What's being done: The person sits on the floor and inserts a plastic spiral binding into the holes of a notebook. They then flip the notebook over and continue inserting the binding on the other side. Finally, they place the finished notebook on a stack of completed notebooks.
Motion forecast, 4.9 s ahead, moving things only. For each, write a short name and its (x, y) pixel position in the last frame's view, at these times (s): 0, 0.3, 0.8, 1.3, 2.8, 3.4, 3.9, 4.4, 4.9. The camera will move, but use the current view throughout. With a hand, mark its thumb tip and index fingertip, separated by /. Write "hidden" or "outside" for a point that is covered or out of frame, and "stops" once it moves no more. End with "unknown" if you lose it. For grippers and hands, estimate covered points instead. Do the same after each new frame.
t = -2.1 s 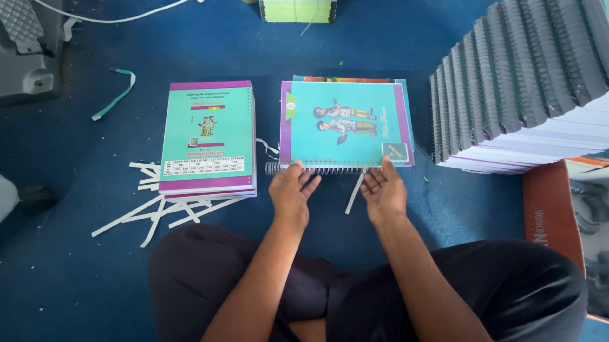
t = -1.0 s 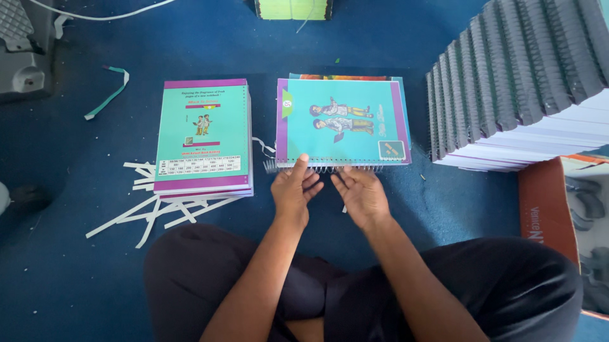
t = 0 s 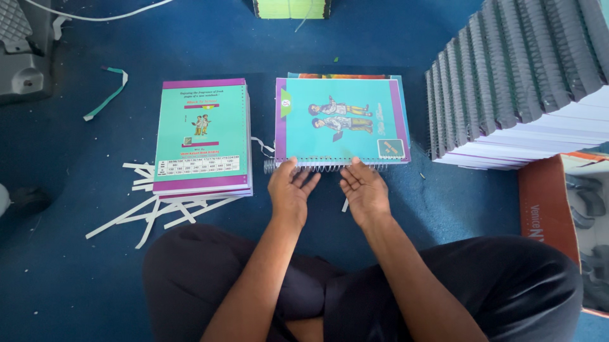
left hand: (291, 160)/(296, 159) (297, 162)/(299, 165) (298, 163)/(300, 160) (298, 157)/(300, 170) (292, 161)/(293, 164) (301, 163)/(301, 160) (303, 156)/(305, 165) (293, 162)/(297, 163) (305, 160)/(305, 157)
right hand: (355, 159)/(355, 162) (364, 160)/(357, 163) (363, 157)/(357, 170) (386, 166)/(378, 164) (391, 152)/(378, 168) (361, 157)/(361, 160) (350, 165)/(353, 156) (358, 155)/(354, 164) (351, 163)/(351, 164)

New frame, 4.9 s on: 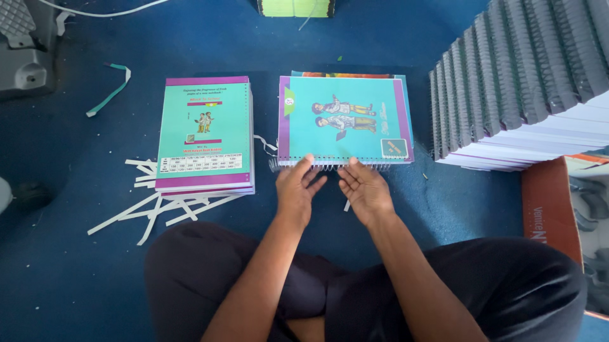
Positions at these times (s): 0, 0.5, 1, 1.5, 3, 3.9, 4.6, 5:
left hand: (307, 158)/(307, 155) (306, 153)/(309, 160) (299, 165)/(300, 161) (288, 156)/(298, 156) (289, 153)/(298, 159) (296, 161)/(297, 162) (310, 162)/(307, 157) (300, 154)/(306, 160)
right hand: (354, 161)/(353, 162) (342, 168)/(344, 159) (349, 158)/(349, 167) (355, 158)/(350, 162) (398, 157)/(389, 163) (387, 154)/(374, 157) (367, 152)/(359, 162) (347, 164)/(352, 154)

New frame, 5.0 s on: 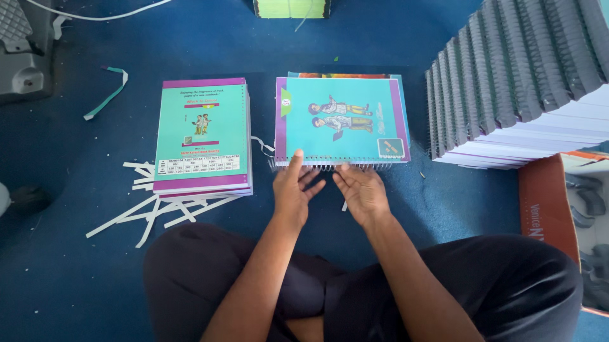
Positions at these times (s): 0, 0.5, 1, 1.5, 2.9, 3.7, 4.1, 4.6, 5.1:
left hand: (298, 156)/(304, 161) (295, 161)/(296, 163) (283, 161)/(291, 159) (284, 154)/(295, 160) (294, 162)/(297, 164) (302, 162)/(303, 162) (297, 153)/(301, 160) (299, 154)/(300, 166) (296, 154)/(299, 166)
right hand: (345, 165)/(350, 155) (361, 158)/(352, 159) (371, 152)/(359, 165) (366, 163)/(365, 159) (350, 164)/(347, 158) (355, 157)/(349, 163) (358, 159)/(352, 160) (396, 158)/(382, 161) (395, 167)/(390, 164)

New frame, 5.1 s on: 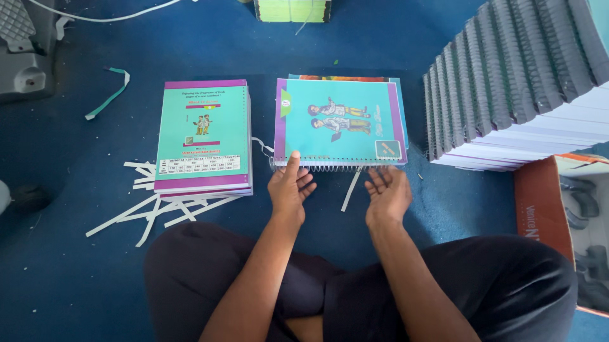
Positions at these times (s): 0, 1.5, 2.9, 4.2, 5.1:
left hand: (295, 155)/(298, 166) (296, 162)/(297, 159) (315, 157)/(315, 168) (324, 166)/(323, 163) (295, 156)/(296, 165)
right hand: (393, 168)/(388, 165) (398, 160)/(385, 166) (344, 167)/(341, 160) (349, 158)/(347, 163) (365, 160)/(356, 160)

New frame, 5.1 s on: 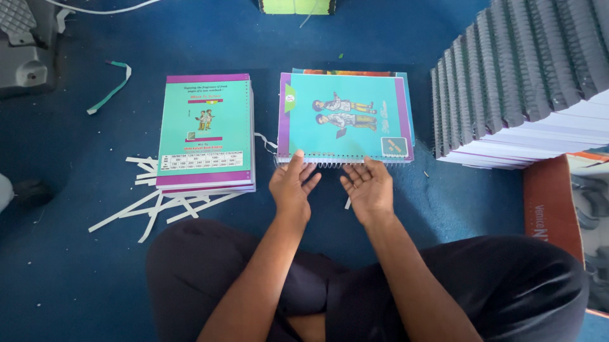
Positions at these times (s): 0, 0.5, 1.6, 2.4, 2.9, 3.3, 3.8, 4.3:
left hand: (298, 153)/(299, 162) (298, 155)/(304, 157) (295, 153)/(302, 158) (298, 157)/(300, 158) (299, 150)/(299, 163) (325, 165)/(321, 157) (324, 158)/(325, 164) (298, 158)/(298, 159)
right hand: (370, 157)/(360, 157) (373, 152)/(363, 166) (411, 159)/(396, 157) (408, 149)/(393, 160) (364, 165)/(364, 163) (363, 157)/(361, 161) (352, 163)/(358, 151) (358, 154)/(354, 160)

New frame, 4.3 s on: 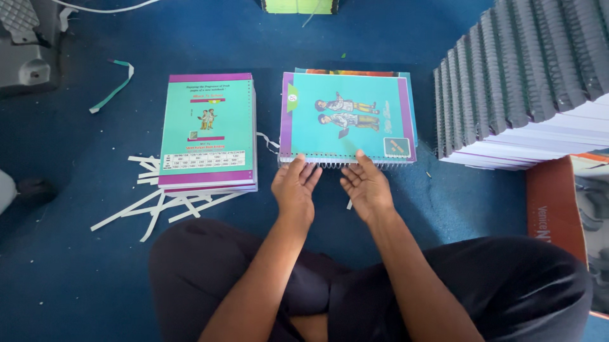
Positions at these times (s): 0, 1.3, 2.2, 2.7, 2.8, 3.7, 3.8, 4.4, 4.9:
left hand: (300, 158)/(300, 159) (295, 155)/(299, 155) (314, 156)/(311, 153) (309, 152)/(312, 160) (299, 151)/(307, 155) (326, 162)/(325, 157) (329, 164)/(328, 161) (327, 160)/(326, 164) (322, 158)/(324, 163)
right hand: (360, 153)/(356, 160) (371, 157)/(369, 158) (387, 152)/(380, 159) (375, 156)/(368, 154) (377, 156)/(370, 157) (358, 157)/(361, 160) (360, 157)/(360, 162) (414, 162)/(413, 162) (414, 156)/(410, 159)

